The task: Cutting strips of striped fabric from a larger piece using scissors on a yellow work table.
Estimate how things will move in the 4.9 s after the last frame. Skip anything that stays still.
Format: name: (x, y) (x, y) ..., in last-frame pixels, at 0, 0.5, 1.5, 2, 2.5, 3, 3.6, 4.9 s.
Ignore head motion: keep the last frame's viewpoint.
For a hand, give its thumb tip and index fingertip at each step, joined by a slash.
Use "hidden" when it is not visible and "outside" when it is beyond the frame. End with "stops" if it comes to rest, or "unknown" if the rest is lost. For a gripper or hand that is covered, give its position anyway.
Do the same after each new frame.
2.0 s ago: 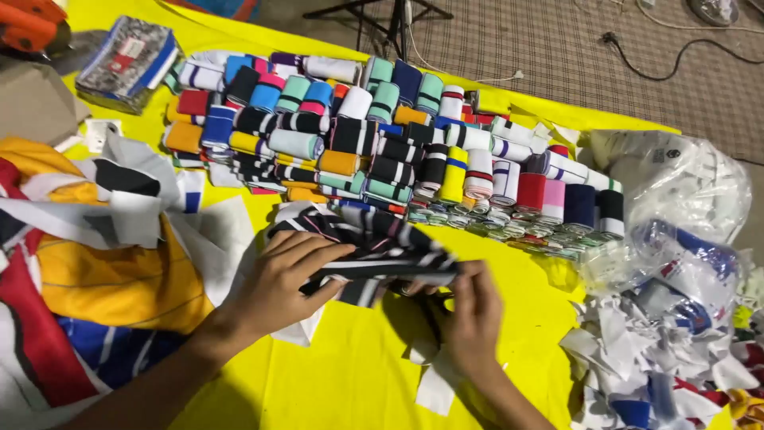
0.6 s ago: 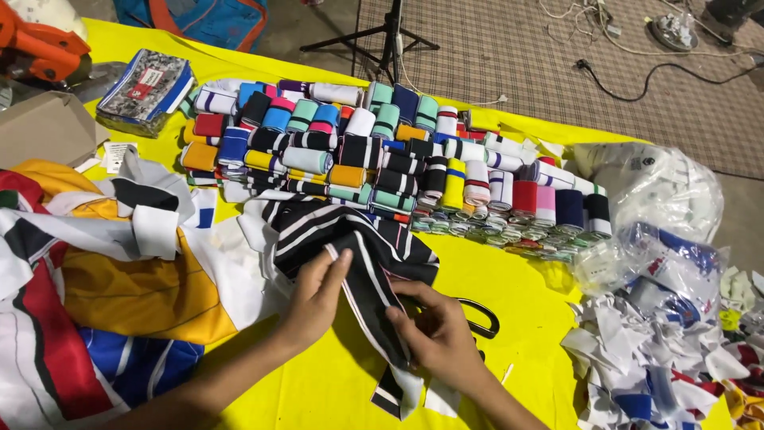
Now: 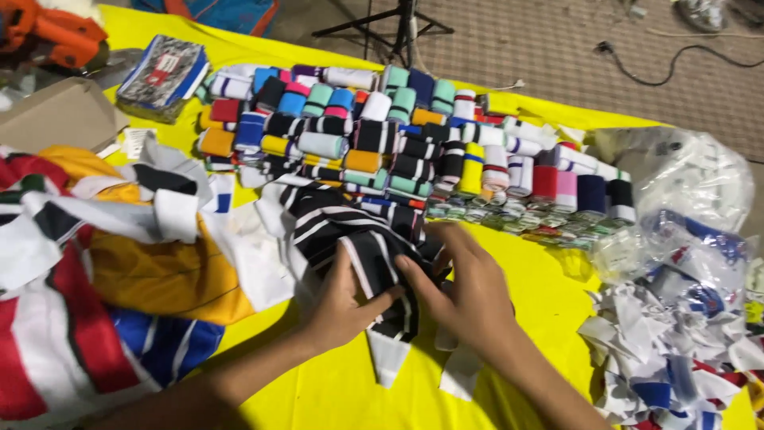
black fabric with white stripes: (364, 251) (352, 240) (367, 245) (366, 243) (341, 222) (345, 218) (361, 235) (367, 247)
black scissors with white cloth-wrapped handle: (488, 301) (488, 301) (444, 286) (444, 292) (465, 298) (478, 300) (450, 278) (424, 264)
left hand: (399, 297)/(382, 249) (383, 267)/(391, 240) (375, 257)/(378, 231) (366, 246)/(357, 206) (334, 215)/(314, 168) (331, 213)/(318, 175) (371, 260)/(336, 221) (424, 377)/(439, 334)
right hand: (397, 259)/(422, 228) (391, 261)/(396, 258) (451, 296)/(463, 287) (468, 356)/(479, 294) (508, 352)/(504, 334) (502, 368)/(516, 345) (427, 318)/(446, 305) (413, 315)/(423, 308)

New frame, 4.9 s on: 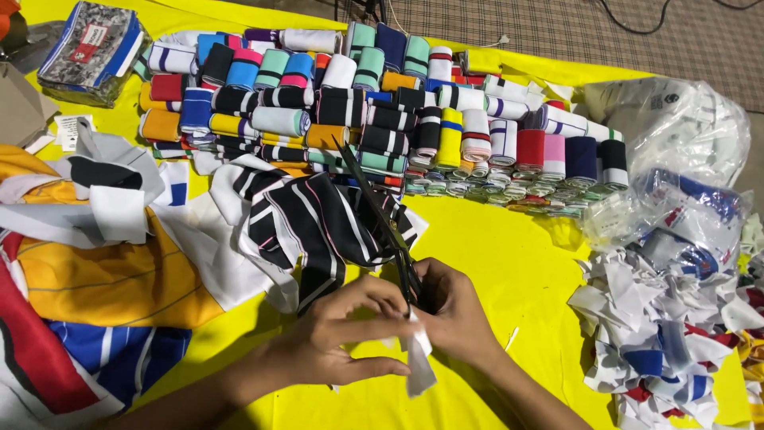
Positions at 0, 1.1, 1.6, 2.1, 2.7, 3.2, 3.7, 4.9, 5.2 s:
black scissors with white cloth-wrapped handle: (399, 248) (377, 280) (377, 279) (376, 273) (374, 275) (371, 265) (370, 265) (363, 295) (420, 287)
left hand: (404, 371)/(418, 324) (393, 333)/(379, 329) (395, 329)/(394, 321) (400, 324)/(401, 311) (394, 325)/(408, 317) (405, 328)/(393, 313) (405, 332)/(423, 328) outside/(525, 417) (331, 268)/(277, 280)
right hand: (393, 301)/(404, 292) (419, 335)/(412, 319) (479, 318)/(463, 320) (400, 342)/(426, 338) (435, 323)/(432, 306) (423, 322)/(424, 318) (438, 319)/(452, 319) (418, 371)/(404, 354) (469, 389)/(432, 352)

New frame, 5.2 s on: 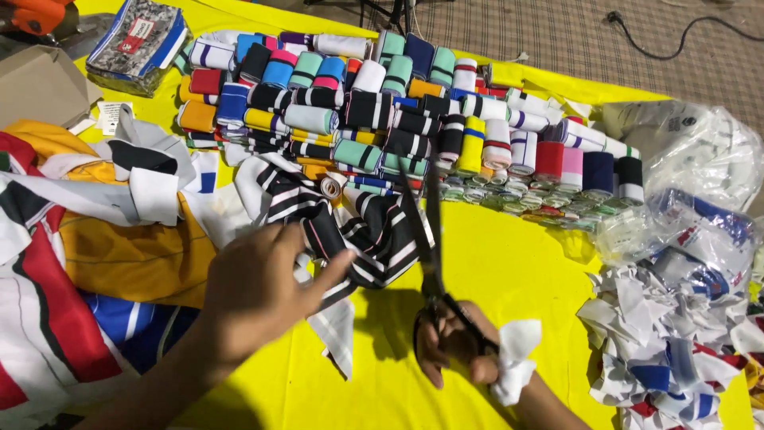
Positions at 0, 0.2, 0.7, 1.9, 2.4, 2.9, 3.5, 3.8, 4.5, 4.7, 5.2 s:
black fabric with white stripes: (340, 233) (336, 230) (362, 232) (366, 243) (353, 235) (341, 223) (345, 236) stops
black scissors with white cloth-wrapped handle: (433, 281) (440, 267) (435, 259) (463, 251) (407, 284) (400, 290) (396, 289) stops
left hand: (349, 258)/(296, 266) (339, 256)/(316, 260) (377, 264)/(388, 249) (376, 281)/(390, 259) (343, 231)/(347, 208) (324, 209)/(318, 174) (348, 242)/(326, 177) (354, 256)/(327, 183) (359, 264)/(323, 181) (361, 267)/(325, 183) (365, 271)/(320, 186)
right hand: (477, 378)/(440, 344) (465, 361)/(439, 329) (430, 343)/(422, 311) (441, 320)/(447, 300) (411, 341)/(428, 346) (448, 347)/(432, 357) (433, 362)/(428, 356) (436, 364)/(424, 356) (435, 363)/(424, 355) (433, 364)/(422, 355) (427, 363)/(425, 358)

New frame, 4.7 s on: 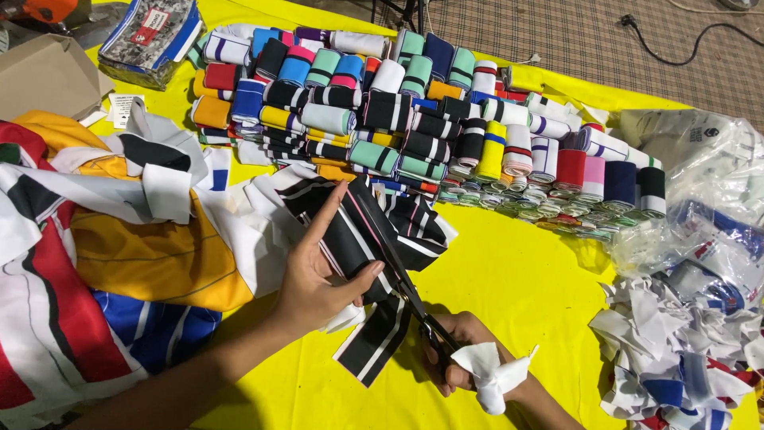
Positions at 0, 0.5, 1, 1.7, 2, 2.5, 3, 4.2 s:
left hand: (379, 272)/(345, 186) (382, 276)/(339, 188) (381, 275)/(338, 185) (380, 274)/(339, 185) (379, 274)/(340, 185) (380, 273)/(339, 185) (381, 274)/(339, 186) (364, 251)/(346, 186)
right hand: (453, 375)/(437, 363) (446, 372)/(440, 365) (450, 369)/(443, 363) (436, 367)/(445, 365) (432, 369)/(444, 367) (420, 367)/(442, 368) (417, 369)/(442, 366) (442, 377)/(447, 370)

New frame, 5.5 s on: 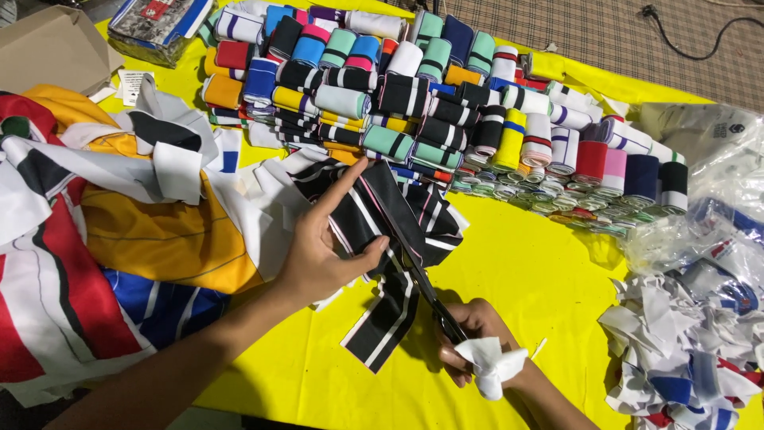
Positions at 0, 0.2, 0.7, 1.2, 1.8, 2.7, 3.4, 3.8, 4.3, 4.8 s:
black fabric with white stripes: (380, 227) (388, 208) (391, 207) (383, 211) stops
black scissors with white cloth-wrapped handle: (421, 277) (429, 260) (432, 261) (429, 264) stops
left hand: (386, 242)/(366, 161) (399, 219)/(380, 131) (400, 219)/(388, 130) (394, 226)/(377, 136) (396, 231)/(376, 136) (397, 232)/(375, 137) (390, 217)/(372, 137) (396, 225)/(370, 139) stops
right hand: (431, 340)/(451, 353) (436, 331)/(446, 337) (448, 336)/(450, 331) (446, 338)/(453, 334) (436, 338)/(455, 335) (427, 326)/(457, 335) (450, 344)/(455, 338) (447, 344)/(454, 337) (436, 341)/(454, 339) (429, 333)/(454, 337)

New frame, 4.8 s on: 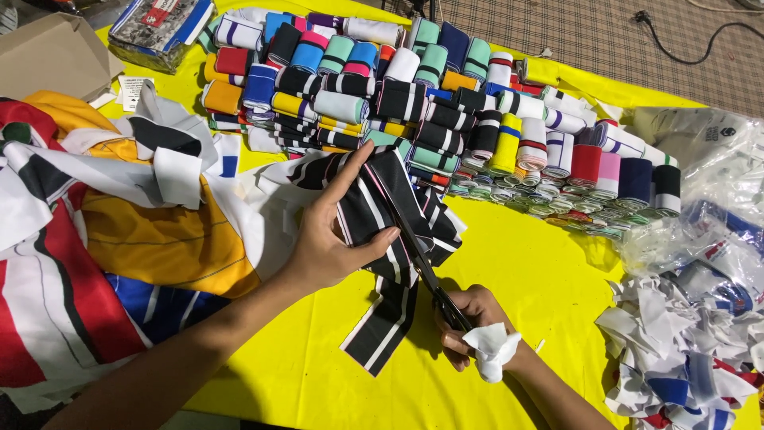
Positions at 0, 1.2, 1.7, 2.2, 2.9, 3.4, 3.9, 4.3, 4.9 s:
black fabric with white stripes: (383, 217) (391, 237) (398, 244) (394, 241) (398, 242) (397, 241) (401, 238) (394, 238) (385, 226)
black scissors with white cloth-wrapped handle: (426, 270) (474, 248) (456, 243) (446, 242) (437, 251) (433, 251) (443, 252) (450, 258) (437, 269)
left hand: (394, 233)/(368, 146) (425, 288)/(434, 242) (396, 234)/(395, 197) (404, 241)/(410, 206) (408, 245)/(418, 232) (413, 259)/(416, 250) (405, 250)/(417, 247) (384, 219)/(383, 169) (354, 190)/(351, 137)
right hand: (428, 335)/(453, 339) (431, 300)/(453, 306) (434, 284)/(460, 299) (429, 292)/(449, 302) (425, 296)/(446, 308) (419, 301)/(454, 312) (426, 297)/(452, 311) (449, 315)/(468, 323) (465, 334)/(470, 334)

